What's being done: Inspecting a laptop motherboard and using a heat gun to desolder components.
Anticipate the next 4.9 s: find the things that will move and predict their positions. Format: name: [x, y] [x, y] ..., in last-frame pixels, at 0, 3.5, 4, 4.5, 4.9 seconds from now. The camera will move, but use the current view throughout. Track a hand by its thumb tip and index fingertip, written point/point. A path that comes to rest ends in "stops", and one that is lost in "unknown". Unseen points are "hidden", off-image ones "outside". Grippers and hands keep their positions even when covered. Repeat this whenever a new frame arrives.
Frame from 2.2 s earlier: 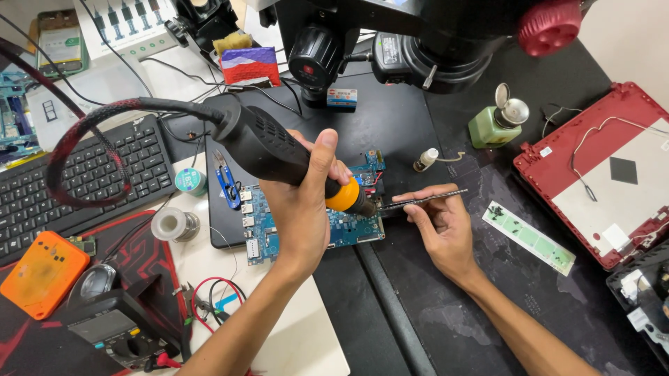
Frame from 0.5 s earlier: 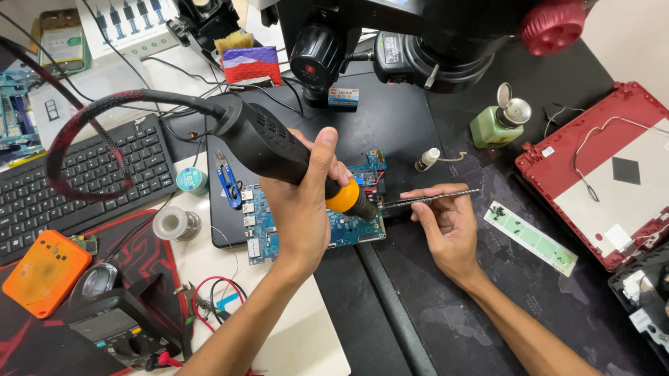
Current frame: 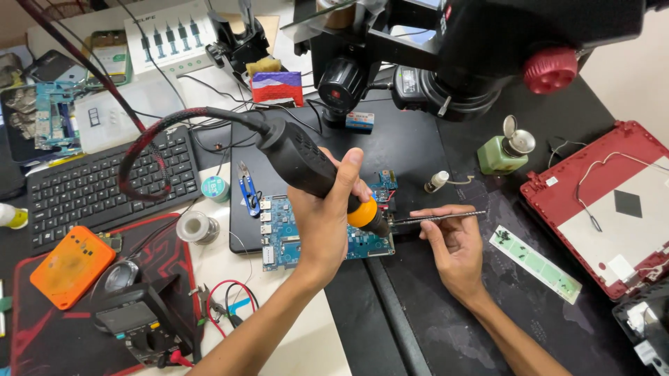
black heat gun with orange collar: [311, 174] [325, 175] [322, 172] stops
black metal tweezers: [437, 217] [481, 281] stops
left hand: [354, 157]/[342, 179] [369, 158]/[354, 175] [369, 159]/[353, 183] [369, 156]/[353, 177] [364, 152]/[346, 166]

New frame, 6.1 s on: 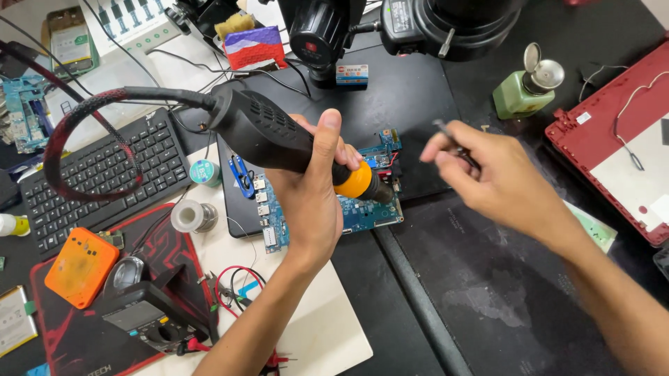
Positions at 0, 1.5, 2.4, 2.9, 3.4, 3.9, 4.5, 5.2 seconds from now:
black metal tweezers: [457, 146] [352, 135] [351, 134] [441, 124] [498, 159] [457, 175] [453, 179] [452, 177]
right hand: [443, 155]/[436, 152] [351, 162]/[349, 154] [351, 159]/[352, 148] [427, 145]/[408, 125] [471, 178]/[472, 157] [441, 186]/[452, 170] [436, 190]/[446, 176] [435, 190]/[442, 177]

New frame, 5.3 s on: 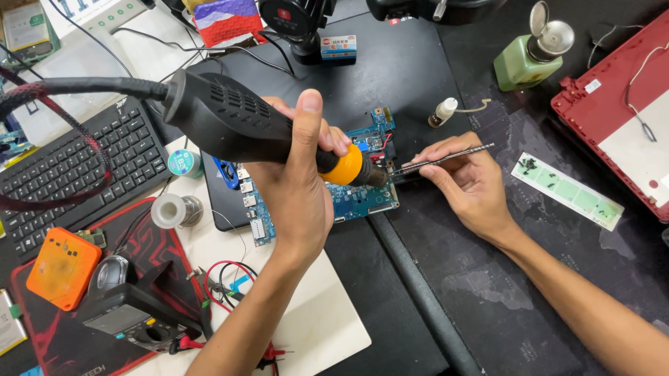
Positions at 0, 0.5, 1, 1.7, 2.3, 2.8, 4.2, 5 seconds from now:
black heat gun with orange collar: [256, 127] [253, 126] [241, 125] [244, 124] stops
black metal tweezers: [441, 160] [442, 159] [450, 153] [453, 149] [465, 148] [458, 156] [440, 160] [439, 160]
right hand: [427, 171]/[434, 157] [428, 170]/[435, 156] [439, 163]/[450, 149] [442, 157]/[452, 143] [453, 156]/[466, 141] [447, 163]/[459, 148] [426, 171]/[432, 157] [426, 170]/[432, 157]

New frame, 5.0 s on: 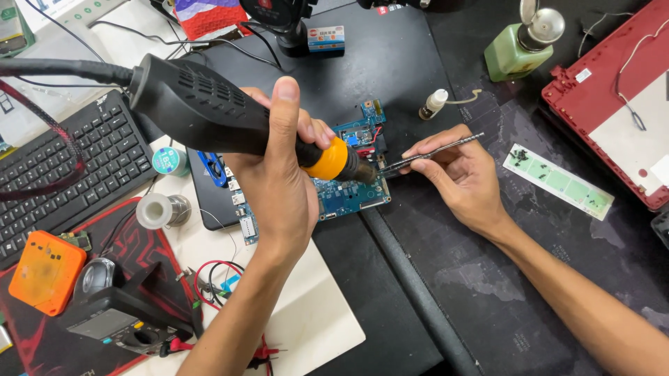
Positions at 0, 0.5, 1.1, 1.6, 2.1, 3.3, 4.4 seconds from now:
black metal tweezers: [432, 153] [441, 147] [458, 143] [454, 147] [433, 155] stops
right hand: [419, 163]/[425, 150] [431, 158]/[437, 144] [443, 153]/[455, 137] [442, 156]/[453, 139] [419, 167]/[428, 151] [418, 167]/[425, 153] [423, 164]/[430, 150]

